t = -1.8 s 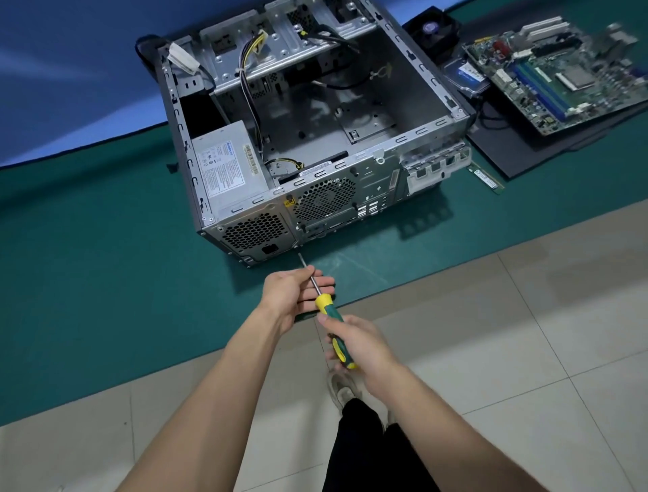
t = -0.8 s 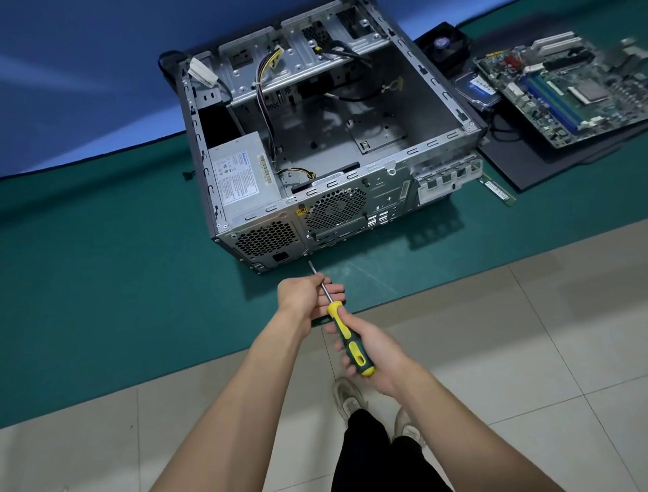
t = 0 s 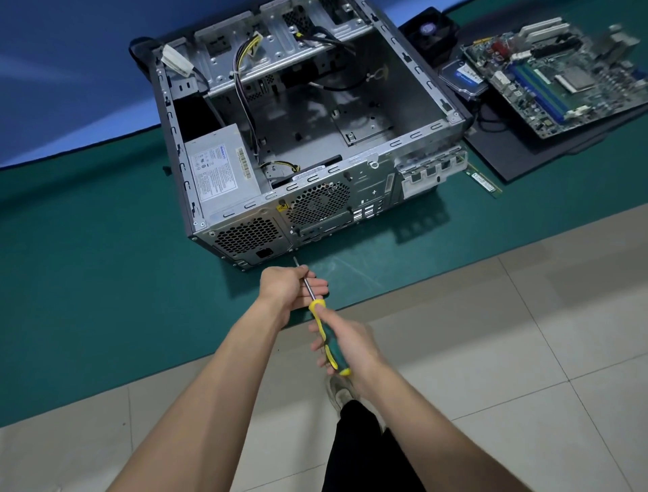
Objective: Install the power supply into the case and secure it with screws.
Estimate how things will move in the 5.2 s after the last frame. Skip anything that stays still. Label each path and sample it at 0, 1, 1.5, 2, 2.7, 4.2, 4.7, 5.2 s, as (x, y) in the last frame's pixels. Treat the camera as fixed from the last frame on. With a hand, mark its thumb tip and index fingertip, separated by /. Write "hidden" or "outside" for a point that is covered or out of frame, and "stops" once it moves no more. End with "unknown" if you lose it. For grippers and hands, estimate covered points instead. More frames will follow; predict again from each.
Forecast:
yellow and green screwdriver: (318, 307) (353, 297) (472, 147) (509, 54) (417, 103) outside (299, 216) (385, 292)
small silver screw: hidden hidden hidden hidden hidden outside (77, 197) (192, 270)
left hand: (305, 268)/(315, 277) (315, 262)/(329, 273) (412, 84)/(401, 123) (427, 44)/(433, 38) (414, 65)/(425, 36) outside (73, 179)/(106, 159) (183, 244)/(225, 238)
right hand: (313, 308)/(309, 333) (358, 310)/(368, 319) (461, 164)/(478, 167) (474, 74)/(505, 78) (422, 106)/(423, 112) outside/(360, 19) (254, 253)/(310, 239) (353, 319)/(390, 312)

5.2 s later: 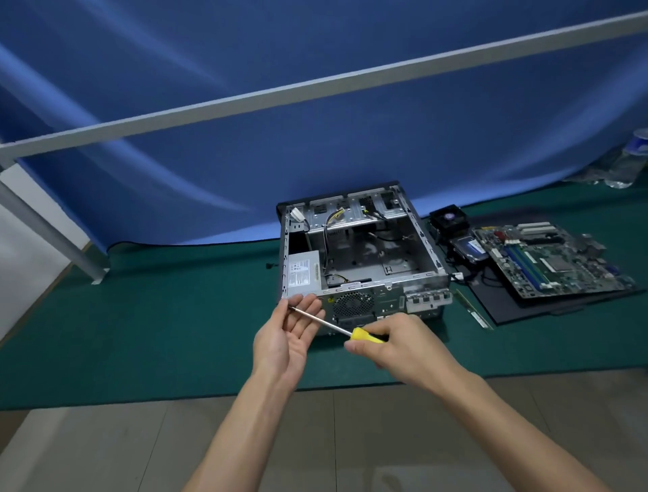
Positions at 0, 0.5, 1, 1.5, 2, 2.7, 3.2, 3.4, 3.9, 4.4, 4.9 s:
yellow and green screwdriver: (361, 337) (331, 377) (317, 395) (304, 384) (301, 383) (298, 382) (296, 380) (297, 381) (295, 383) (296, 380) (302, 380)
small silver screw: (291, 307) (282, 344) (296, 347) (296, 336) stops
left hand: (288, 299)/(304, 300) (281, 337)/(288, 340) (297, 354)/(305, 347) (297, 345)/(301, 339) (294, 344)/(303, 340) (301, 352)/(303, 357) (301, 354)/(303, 361) (303, 357)/(302, 364) (305, 358)/(302, 362) (305, 356)/(302, 362) (306, 351)/(305, 360)
right hand: (344, 341)/(364, 351) (327, 380)/(334, 391) (314, 394)/(318, 418) (302, 382)/(297, 402) (301, 383)/(290, 390) (297, 381)/(286, 391) (295, 377)/(280, 389) (293, 378)/(281, 392) (294, 370)/(280, 391) (295, 367)/(280, 388) (296, 373)/(298, 394)

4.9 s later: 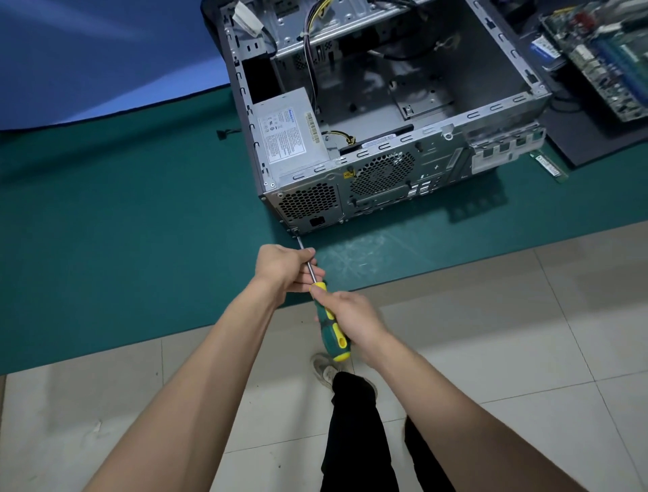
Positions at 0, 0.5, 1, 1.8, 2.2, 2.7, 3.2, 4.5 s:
yellow and green screwdriver: (320, 290) (310, 292) (317, 292) (365, 264) (507, 121) outside (569, 27) (482, 79)
left hand: (314, 250)/(316, 263) (313, 251)/(312, 259) (312, 247)/(315, 258) (324, 237)/(337, 241) (459, 65)/(482, 74) outside (498, 16)/outside (480, 27)/(490, 17)
right hand: (311, 285)/(320, 312) (307, 278)/(298, 308) (299, 298)/(304, 314) (365, 278)/(373, 281) (506, 145)/(547, 154) outside (541, 38)/(546, 51) (469, 84)/(473, 91)

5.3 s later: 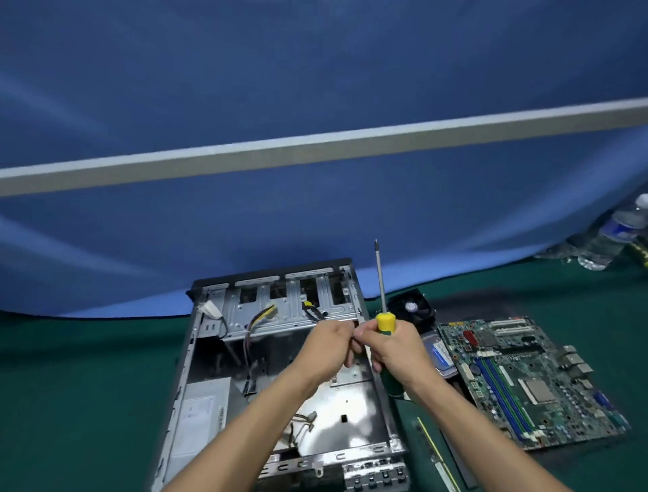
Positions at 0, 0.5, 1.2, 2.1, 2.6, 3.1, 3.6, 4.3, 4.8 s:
yellow and green screwdriver: (386, 324) (269, 385) outside outside outside outside outside outside outside
small silver screw: (376, 241) (209, 296) outside outside outside outside outside outside outside
left hand: (347, 318)/(358, 346) (197, 357)/(210, 364) (143, 490)/outside outside outside outside outside outside outside
right hand: (356, 332)/(357, 343) (249, 391)/(258, 401) outside outside outside outside outside outside outside

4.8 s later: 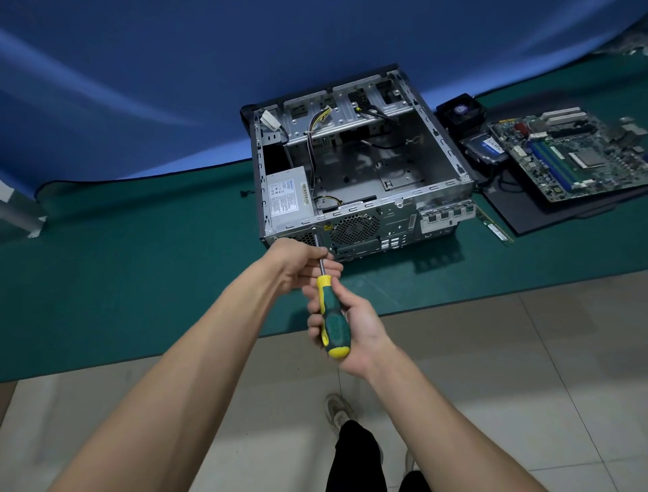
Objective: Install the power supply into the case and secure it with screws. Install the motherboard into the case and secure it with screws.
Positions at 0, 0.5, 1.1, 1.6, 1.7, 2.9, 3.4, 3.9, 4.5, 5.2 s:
yellow and green screwdriver: (325, 284) (335, 282) (324, 285) (332, 284) (330, 286) (532, 116) (475, 147) (459, 180) (472, 197) (472, 197)
green motherboard: (573, 154) (573, 154) (573, 154) (573, 154) (573, 154) (573, 154) (573, 154) (573, 154) (573, 154) (591, 145)
left hand: (326, 253)/(333, 261) (326, 251)/(333, 258) (332, 253)/(327, 264) (322, 246)/(333, 258) (322, 245)/(333, 257) (436, 114)/(441, 129) (450, 116)/(455, 110) (441, 117)/(449, 122) (443, 116)/(449, 124) (489, 119)/(499, 131)
right hand: (323, 274)/(299, 292) (330, 271)/(304, 300) (304, 287)/(310, 303) (321, 278)/(308, 306) (325, 271)/(308, 302) (502, 140)/(524, 149) (462, 160)/(470, 165) (453, 181)/(465, 191) (504, 144)/(523, 134) (535, 160)/(540, 140)

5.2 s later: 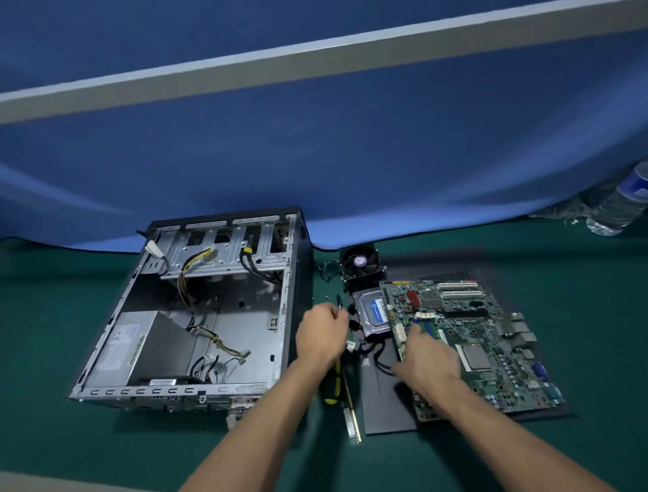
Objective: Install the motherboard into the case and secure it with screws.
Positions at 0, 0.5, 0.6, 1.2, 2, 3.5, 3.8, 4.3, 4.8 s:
green motherboard: (468, 347) (422, 339) (420, 334) (277, 248) (106, 267) (197, 327) (198, 338) (187, 339) (187, 341)
green RAM stick: (350, 411) (350, 411) (350, 411) (350, 411) (350, 411) (350, 411) (350, 411) (359, 372) hidden
left hand: (341, 307)/(342, 327) (401, 324)/(402, 329) (386, 314)/(388, 321) (112, 175)/(199, 205) (72, 290)/(63, 283) (194, 314)/(184, 334) (224, 342)/(212, 368) (222, 342)/(204, 365) (223, 344)/(205, 367)
right hand: (397, 354)/(413, 328) (403, 332)/(409, 321) (436, 298)/(441, 290) (334, 225)/(353, 232) (143, 244)/(163, 291) (229, 326)/(256, 337) (272, 338)/(268, 359) (336, 396)/(342, 397) (345, 405)/(344, 401)

